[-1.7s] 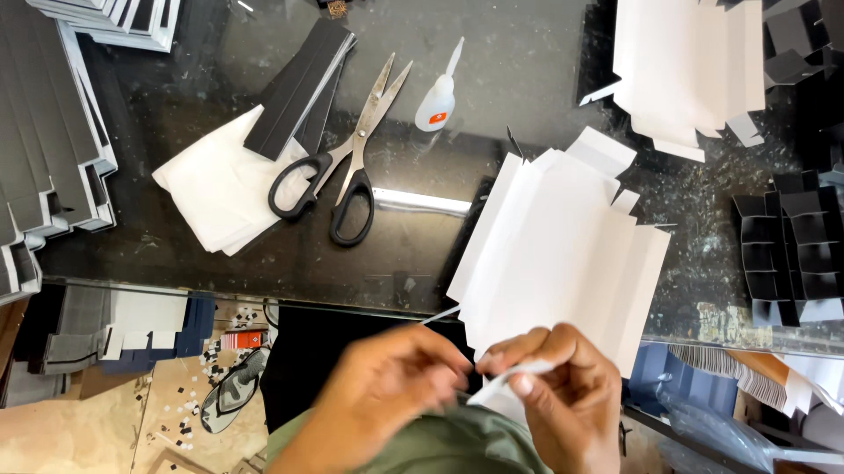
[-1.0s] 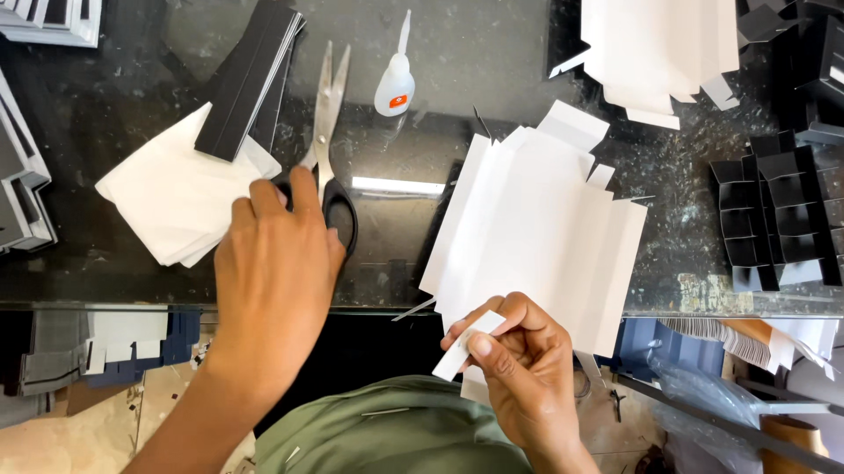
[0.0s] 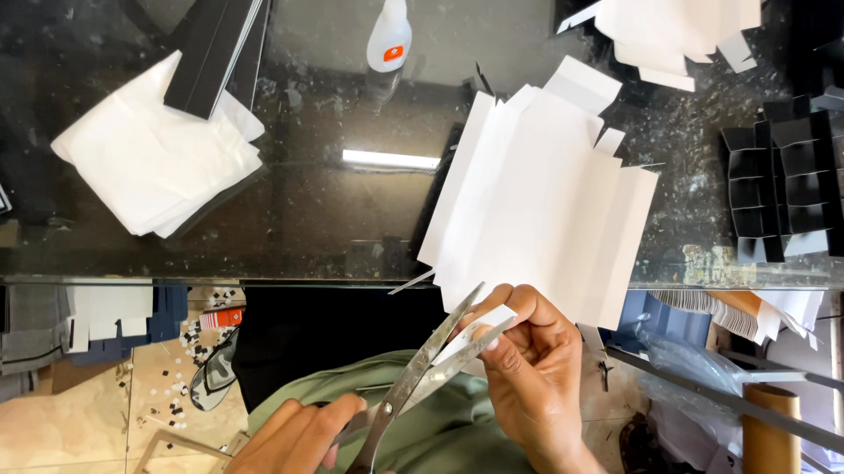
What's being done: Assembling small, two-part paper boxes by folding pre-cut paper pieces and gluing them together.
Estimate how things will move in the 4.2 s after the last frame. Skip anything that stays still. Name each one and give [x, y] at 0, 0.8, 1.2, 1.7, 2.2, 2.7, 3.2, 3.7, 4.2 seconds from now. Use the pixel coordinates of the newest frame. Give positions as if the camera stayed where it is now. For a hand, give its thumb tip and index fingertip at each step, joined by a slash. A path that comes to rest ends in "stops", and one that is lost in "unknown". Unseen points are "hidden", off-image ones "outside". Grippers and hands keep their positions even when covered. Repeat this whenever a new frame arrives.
black-handled scissors: [389, 408] [379, 428] [377, 427] [374, 431] [376, 435] [287, 388] [274, 177] [299, 133] [308, 116]
small white paper strip with black tab: [475, 333] [472, 356] [452, 372] [448, 382] [443, 393] [440, 379] [485, 342] [520, 229] [501, 199]
left hand: [385, 466]/[370, 407] [319, 446]/[356, 417] [345, 448]/[356, 405] [340, 431]/[350, 411] [333, 439]/[353, 419] [292, 401]/[290, 447] [255, 243]/[221, 179] [260, 186]/[273, 127] [467, 205]/[461, 175]
right hand: [483, 336]/[492, 335] [474, 356]/[492, 354] [455, 383]/[467, 371] [447, 394]/[456, 384] [445, 391]/[450, 385] [448, 370]/[458, 373] [495, 339]/[487, 323] [541, 219]/[524, 195] [511, 262]/[500, 204]

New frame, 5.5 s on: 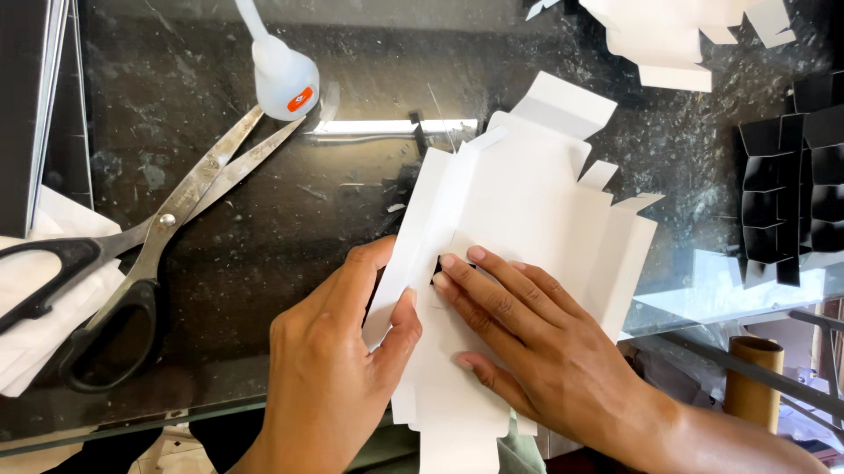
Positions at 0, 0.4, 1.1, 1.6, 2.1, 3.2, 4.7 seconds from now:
left hand: [403, 294]/[400, 253] [401, 292]/[402, 249] [402, 290]/[401, 248] [404, 292]/[403, 249] [410, 291]/[404, 252] [410, 273]/[410, 278] [396, 260]/[407, 276]
right hand: [459, 354]/[442, 283] [476, 332]/[451, 264] [477, 320]/[447, 271] [477, 325]/[446, 277] [462, 265]/[450, 250] [451, 247]/[439, 258] [465, 287]/[429, 276]

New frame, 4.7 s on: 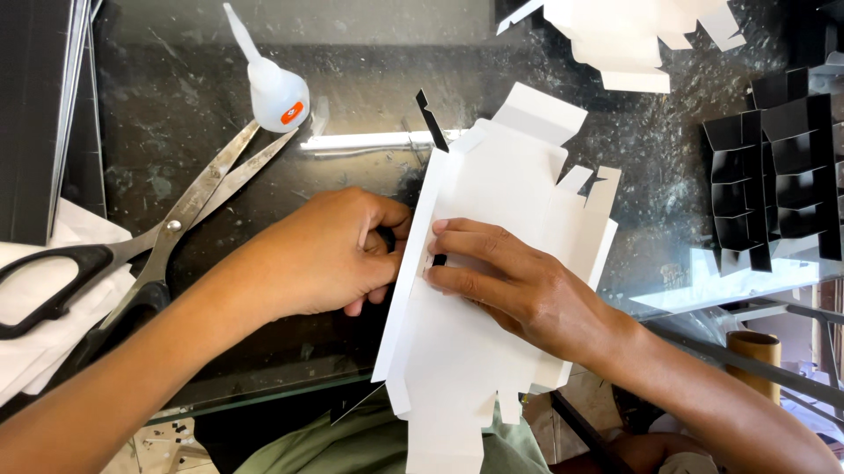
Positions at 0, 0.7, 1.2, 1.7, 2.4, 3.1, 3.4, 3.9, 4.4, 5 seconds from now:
glue bottle with orange label: [278, 95] [278, 95] [278, 95] [331, 327] [302, 409] [346, 389] [351, 387] [350, 387] [234, 386] [341, 127]
small white paper strip with black tab: [438, 261] [426, 264] [433, 276] [440, 287] [430, 296] [432, 285] [432, 285] [431, 284] [440, 279] [426, 284]
left hand: [400, 261]/[410, 276] [391, 254]/[384, 288] [291, 149]/[217, 60] [344, 376]/[358, 275] [304, 433]/[299, 393] [366, 397]/[330, 373] [374, 397]/[337, 370] [373, 397]/[338, 372] [236, 408]/[230, 370] [332, 98]/[332, 145]
right hand: [465, 284]/[431, 274] [458, 292]/[423, 269] [430, 283]/[426, 276] [423, 314]/[432, 281] [431, 303]/[437, 303] [438, 300]/[434, 293] [439, 298]/[438, 293] [439, 298]/[436, 290] [478, 316]/[432, 296] [452, 272]/[463, 228]

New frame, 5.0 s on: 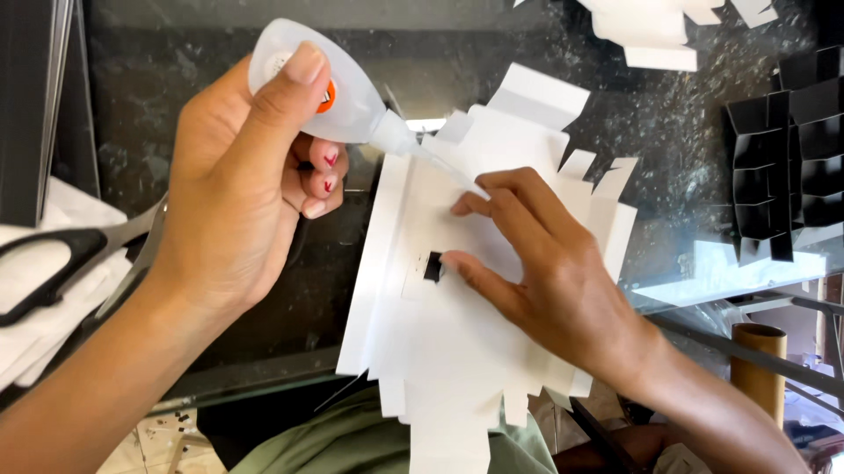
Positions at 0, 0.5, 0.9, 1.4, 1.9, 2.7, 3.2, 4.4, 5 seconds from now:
glue bottle with orange label: [330, 95] [329, 111] [339, 121] [363, 141] [366, 144] [307, 48] [300, 43] stops
left hand: [316, 56]/[318, 113] [343, 89]/[330, 140] [370, 119]/[363, 141] [404, 143]/[363, 164] [410, 145]/[368, 162] [325, 63]/[314, 52] [321, 70]/[288, 26] [455, 281]/[465, 248] [451, 268]/[499, 157]
right hand: [449, 254]/[461, 208] [422, 264]/[441, 218] [431, 263]/[458, 248] [434, 273]/[458, 254] [435, 269]/[460, 254] [432, 287]/[425, 224] [475, 276]/[430, 229] [534, 275]/[601, 190] [517, 273]/[539, 166]

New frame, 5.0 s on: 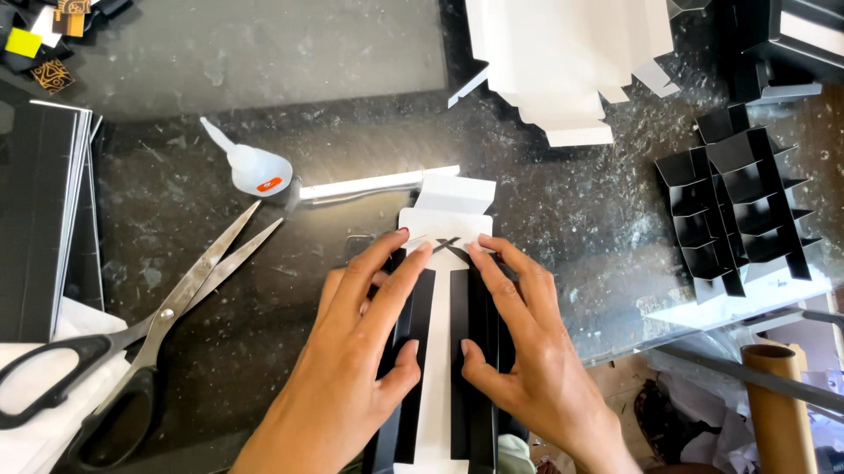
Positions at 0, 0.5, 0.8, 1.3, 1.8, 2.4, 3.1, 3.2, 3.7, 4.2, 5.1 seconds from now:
black-and-white die-cut paper box blank: [442, 345] [444, 347] [432, 356] [413, 362] [353, 370] [359, 346] [349, 349] [347, 352] [350, 337] [356, 292] [361, 299]
left hand: [406, 345]/[431, 249] [412, 357]/[437, 253] [411, 343]/[434, 253] [372, 315]/[407, 274] [408, 328]/[438, 296] [457, 418]/[458, 408] [424, 309]/[444, 292] [421, 312]/[447, 298] [435, 418]/[438, 410] [423, 400]/[391, 357] [426, 406]/[376, 317]
right hand: [468, 343]/[473, 248] [478, 310]/[522, 214] [477, 284]/[484, 241] [485, 317]/[479, 290] [539, 361]/[493, 351] [522, 398]/[483, 382] [517, 394]/[472, 383] [509, 400]/[475, 390] [505, 392]/[481, 389] [505, 354]/[481, 345] [506, 349]/[468, 321]

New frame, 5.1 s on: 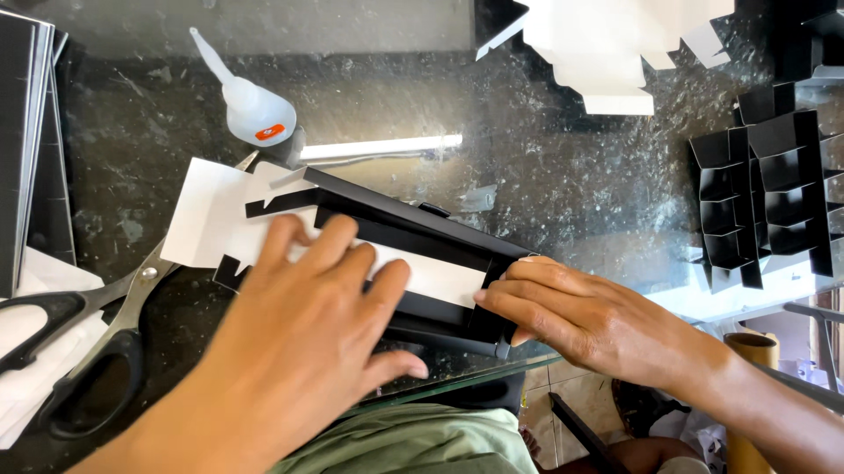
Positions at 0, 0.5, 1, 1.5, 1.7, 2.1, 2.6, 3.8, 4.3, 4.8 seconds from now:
black-and-white die-cut paper box blank: [363, 261] [358, 257] [357, 258] [384, 245] [459, 263] [492, 258] [498, 250] [503, 254] [488, 270] [437, 303]
left hand: [429, 375]/[380, 280] [479, 363]/[453, 312] [475, 345]/[456, 329] [531, 419]/[486, 362] [512, 418]/[492, 411] [431, 409]/[411, 365] [435, 402]/[434, 318] [433, 395]/[415, 354] [463, 436]/[425, 398] [394, 271]/[392, 200]
right hand: [517, 322]/[483, 289] [512, 327]/[479, 302] [515, 328]/[489, 318] [515, 356]/[498, 337] [520, 428]/[499, 391] [503, 344]/[490, 268] [479, 359]/[468, 307] [453, 387]/[470, 370] [523, 290]/[589, 204] [472, 283]/[496, 202]

